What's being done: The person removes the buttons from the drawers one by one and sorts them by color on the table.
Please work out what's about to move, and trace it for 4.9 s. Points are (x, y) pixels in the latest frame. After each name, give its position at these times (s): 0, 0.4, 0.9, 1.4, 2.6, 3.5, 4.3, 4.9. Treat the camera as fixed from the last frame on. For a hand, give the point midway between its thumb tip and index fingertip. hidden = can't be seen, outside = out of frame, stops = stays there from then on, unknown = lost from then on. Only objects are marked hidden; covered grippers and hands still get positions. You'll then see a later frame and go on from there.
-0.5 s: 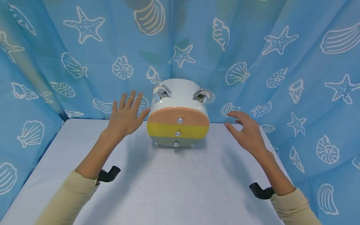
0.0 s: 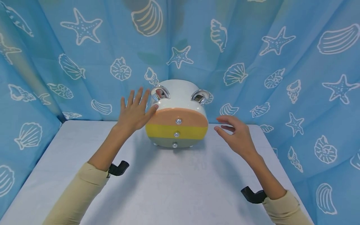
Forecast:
orange drawer: (178, 117) (178, 117) (178, 117) (176, 117) (178, 126) (178, 134) (178, 138) (178, 138)
right hand: (217, 123) (201, 124) (184, 122) (181, 122) (181, 132) (182, 145) (181, 153) (181, 154)

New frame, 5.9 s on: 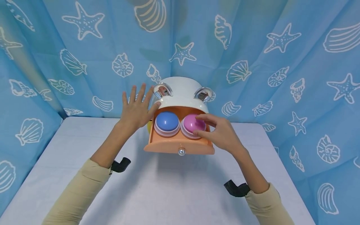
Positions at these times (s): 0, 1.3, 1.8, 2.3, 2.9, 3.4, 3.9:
pink button: (193, 126) (194, 126) (198, 125) (217, 121) (227, 123) (226, 131) (223, 136)
right hand: (197, 125) (194, 125) (200, 122) (215, 119) (226, 121) (224, 129) (223, 133)

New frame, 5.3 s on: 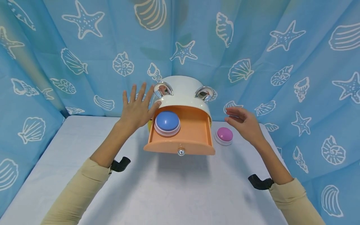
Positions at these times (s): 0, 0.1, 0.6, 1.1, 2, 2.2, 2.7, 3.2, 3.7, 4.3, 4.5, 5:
blue button: (167, 123) (167, 123) (167, 123) (167, 123) (167, 123) (167, 123) (172, 124) (187, 121) (211, 116) (233, 123) (235, 128) (231, 145)
right hand: (226, 115) (224, 113) (196, 119) (177, 120) (166, 121) (167, 121) (174, 120) (188, 120) (213, 115) (233, 120) (234, 126) (231, 141)

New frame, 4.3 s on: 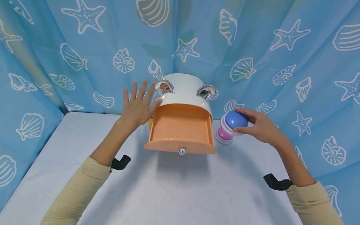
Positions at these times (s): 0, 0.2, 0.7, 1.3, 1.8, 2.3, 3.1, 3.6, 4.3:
blue button: (235, 122) (237, 128) (232, 144) (228, 152) stops
right hand: (234, 120) (236, 125) (231, 141) (227, 147) (227, 148) (230, 141) (221, 147) (190, 157) (186, 148)

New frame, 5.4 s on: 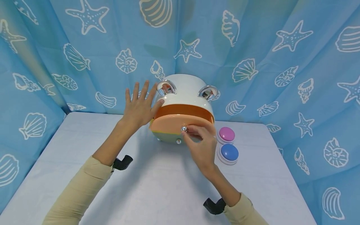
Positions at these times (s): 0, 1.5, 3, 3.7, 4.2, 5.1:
orange drawer: (183, 122) (184, 113) stops
yellow drawer: hidden (180, 129) (182, 130) (182, 138) (182, 141) (181, 147)
right hand: (187, 130) (187, 126) (184, 134) (183, 148) (183, 153) (183, 163)

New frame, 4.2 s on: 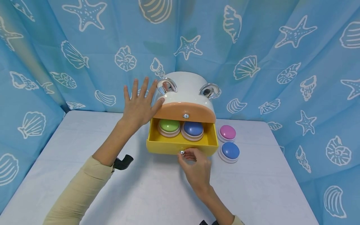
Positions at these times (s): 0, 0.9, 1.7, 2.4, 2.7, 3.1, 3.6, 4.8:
yellow drawer: (182, 140) (181, 146) stops
blue button: (193, 130) (193, 130) (193, 130) (193, 130) (193, 130) (191, 136) (190, 137) (208, 134)
right hand: (183, 152) (183, 162) (185, 164) (201, 136) (194, 132) (191, 133) (191, 136) (209, 130)

